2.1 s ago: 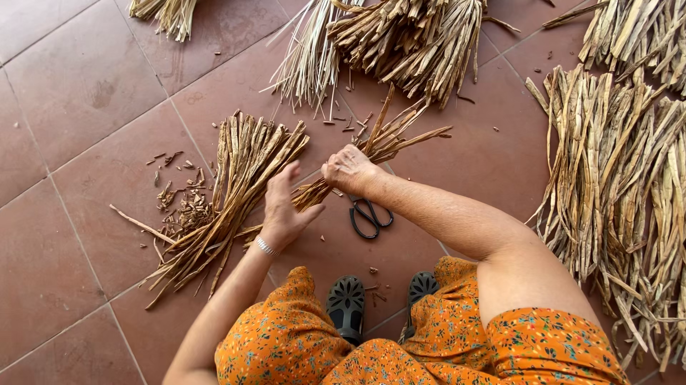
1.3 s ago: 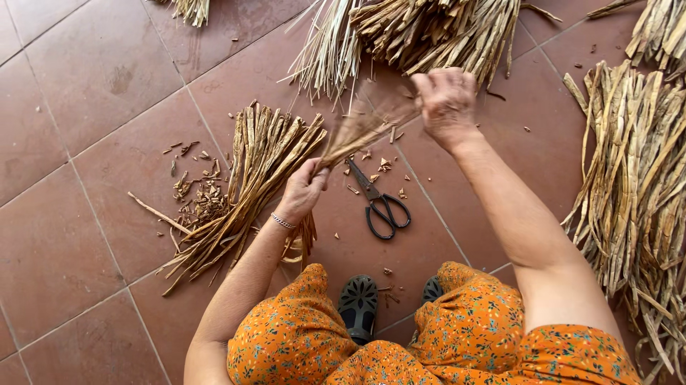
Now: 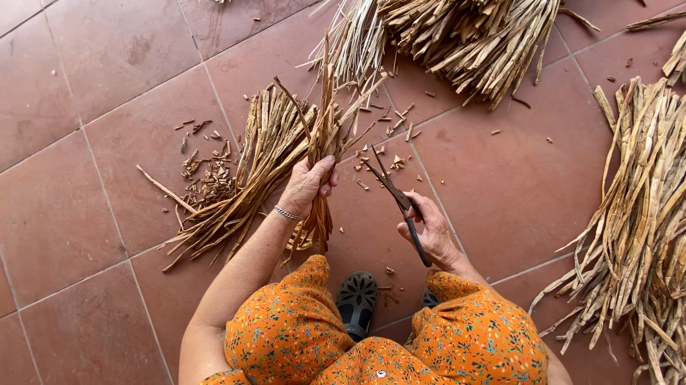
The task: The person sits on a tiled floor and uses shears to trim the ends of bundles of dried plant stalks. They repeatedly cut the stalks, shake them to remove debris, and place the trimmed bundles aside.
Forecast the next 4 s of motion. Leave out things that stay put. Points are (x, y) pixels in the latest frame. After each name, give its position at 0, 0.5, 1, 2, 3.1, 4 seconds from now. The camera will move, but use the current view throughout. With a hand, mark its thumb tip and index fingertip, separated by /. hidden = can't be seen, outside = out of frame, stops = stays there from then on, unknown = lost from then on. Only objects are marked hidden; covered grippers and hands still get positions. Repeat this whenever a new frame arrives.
black metal shears: (403, 204) (393, 197) (416, 194) (430, 187) (432, 192) (449, 182)
thin bundle of dried stalks: (319, 160) (324, 163) (319, 160) (333, 166) (336, 169) (322, 162)
left hand: (330, 158)/(331, 165) (339, 167)/(336, 169) (332, 167)/(330, 171) (343, 183)/(340, 187) (339, 179)/(337, 172) (330, 169)/(335, 166)
right hand: (398, 225)/(407, 194) (386, 218)/(399, 182) (411, 211)/(410, 189) (431, 200)/(413, 179) (418, 213)/(436, 168) (447, 200)/(439, 170)

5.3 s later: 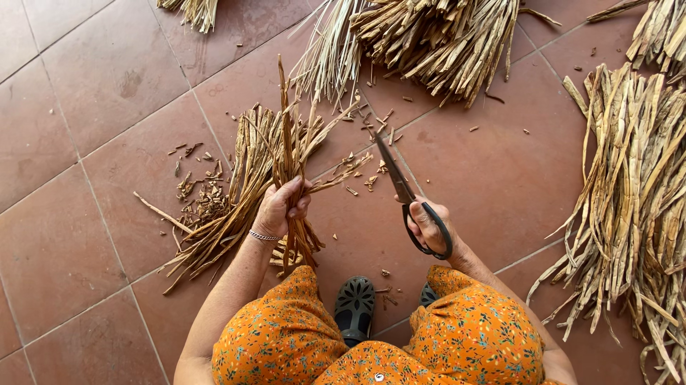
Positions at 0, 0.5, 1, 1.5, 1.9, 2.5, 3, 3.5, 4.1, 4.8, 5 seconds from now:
black metal shears: (407, 197) (415, 178) (416, 188) (392, 207) (390, 205) (404, 194) (400, 194) (428, 188) (403, 180) (386, 215) (386, 218)
thin bundle of dried stalks: (289, 176) (299, 186) (305, 187) (316, 196) (321, 194) (327, 198) (331, 201) (326, 191) (326, 188) (200, 156) (238, 139)
left hand: (296, 177)/(308, 187) (306, 193)/(314, 206) (294, 174)/(318, 204) (313, 187)/(330, 218) (318, 187)/(332, 221) (328, 195)/(332, 224) (335, 200)/(335, 220) (335, 193)/(319, 201) (333, 201)/(318, 192) (229, 154)/(241, 168) (267, 127)/(288, 146)
right hand: (414, 205)/(398, 198) (434, 184)/(399, 176) (423, 200)/(409, 183) (395, 222)/(388, 192) (393, 218)/(382, 198) (413, 218)/(405, 185) (406, 210)/(396, 182) (419, 208)/(429, 163) (395, 194)/(399, 179) (389, 231)/(396, 221) (367, 229)/(364, 231)

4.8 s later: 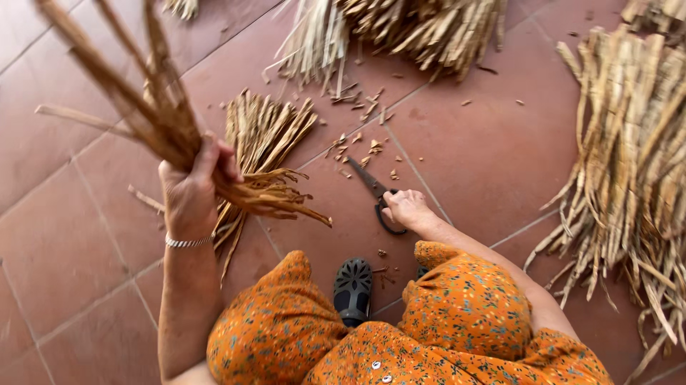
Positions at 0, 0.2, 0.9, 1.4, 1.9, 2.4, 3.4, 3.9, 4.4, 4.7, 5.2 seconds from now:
black metal shears: (381, 196) (381, 199) (381, 199) (381, 199) (381, 199) (381, 199) (382, 198) (402, 186) (388, 137) (341, 146) (335, 137)
thin bundle of dried stalks: (177, 139) (210, 118) (504, 80) (574, 141) (598, 121) (598, 121) hidden hidden hidden hidden hidden
thick bundle of dried stalks: (255, 150) (255, 150) (255, 150) (255, 150) (255, 150) (255, 150) (255, 150) (233, 158) (219, 153) (208, 138) (194, 131)
left hand: (210, 138)/(224, 152) (243, 106)/(267, 125) (425, 173)/(456, 134) (396, 198)/(408, 172) (397, 204)/(404, 182) (373, 210)/(379, 185) (281, 185)/(241, 138) (282, 182)/(238, 154) (260, 170)/(249, 165) (256, 166)/(241, 155) (295, 125)/(290, 123)
right hand: (384, 211)/(391, 201) (360, 209)/(358, 212) (494, 66)/(495, 52) (552, 139)/(558, 133) (545, 141)/(567, 126) (567, 133)/(571, 125) (402, 224)/(397, 203) (405, 200)/(409, 176) (386, 152)/(397, 132) (332, 157)/(338, 141) (329, 130)/(329, 138)

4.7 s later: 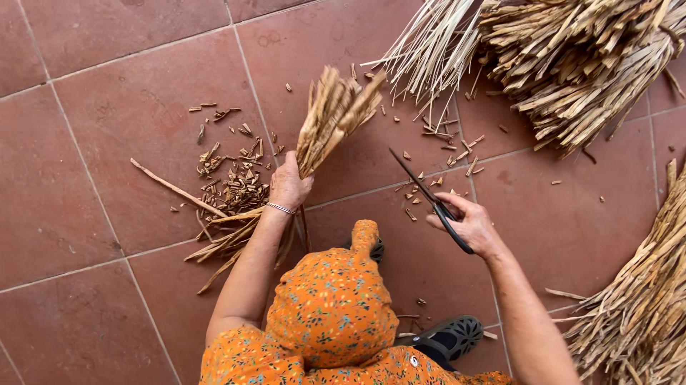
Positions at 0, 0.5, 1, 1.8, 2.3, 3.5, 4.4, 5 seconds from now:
black metal shears: (436, 204) (437, 197) (412, 208) (410, 210) (410, 211) (397, 208) (400, 210) (392, 213)
small handful of dried stalks: hidden hidden (365, 149) (378, 176) (374, 180) (338, 151) (352, 177) (351, 177)
left hand: (314, 175)/(298, 155) (369, 138)/(364, 134) (383, 158)/(378, 145) (393, 172)/(396, 167) (391, 177)/(391, 174) (353, 155)/(345, 154) (369, 176)/(369, 176) (364, 170)/(366, 170)
right hand: (428, 218)/(432, 194) (444, 197)/(427, 191) (413, 213)/(407, 200) (412, 215)/(403, 203) (405, 215)/(408, 204) (399, 216)/(392, 199) (398, 215)/(392, 208) (395, 219)/(387, 202)

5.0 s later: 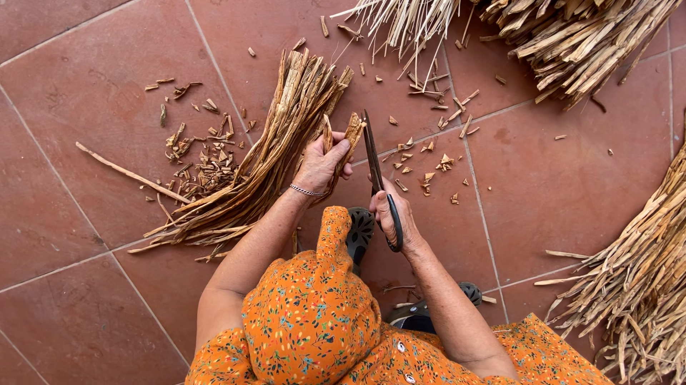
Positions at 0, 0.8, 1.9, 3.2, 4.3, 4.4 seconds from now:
black metal shears: (379, 185) (390, 182) (377, 183) (392, 179) (398, 177) (401, 177)
small handful of dried stalks: (332, 150) (314, 110) (334, 144) (314, 101) (337, 142) (336, 140)
left hand: (346, 141)/(349, 141) (326, 108)/(317, 95) (354, 143)/(353, 148) (328, 102)/(312, 92) (355, 149)/(354, 144) (352, 144)/(350, 143)
right hand: (380, 192)/(374, 174) (388, 181)/(377, 183) (375, 185)/(369, 183) (394, 178)/(379, 179) (383, 190)/(400, 160) (383, 190)/(399, 160)

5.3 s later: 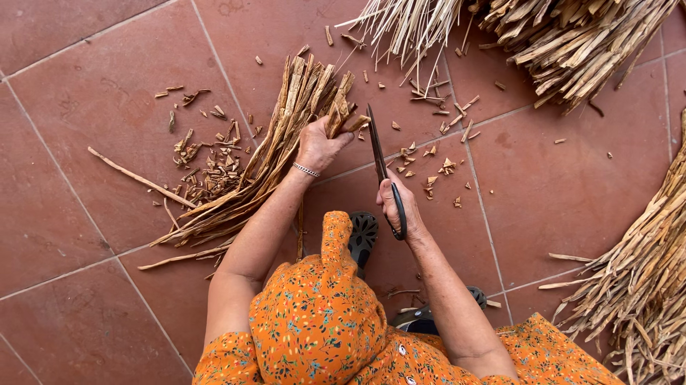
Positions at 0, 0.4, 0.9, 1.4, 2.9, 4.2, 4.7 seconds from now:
small handful of dried stalks: (333, 126) (342, 138) (325, 105) (345, 140) (307, 101) (338, 145) (293, 102)
left hand: (352, 138)/(345, 129) (359, 148)/(355, 135) (337, 112)/(323, 106) (357, 152)/(352, 142) (324, 94)/(316, 97) (358, 151)/(361, 148) (305, 105)/(298, 98)

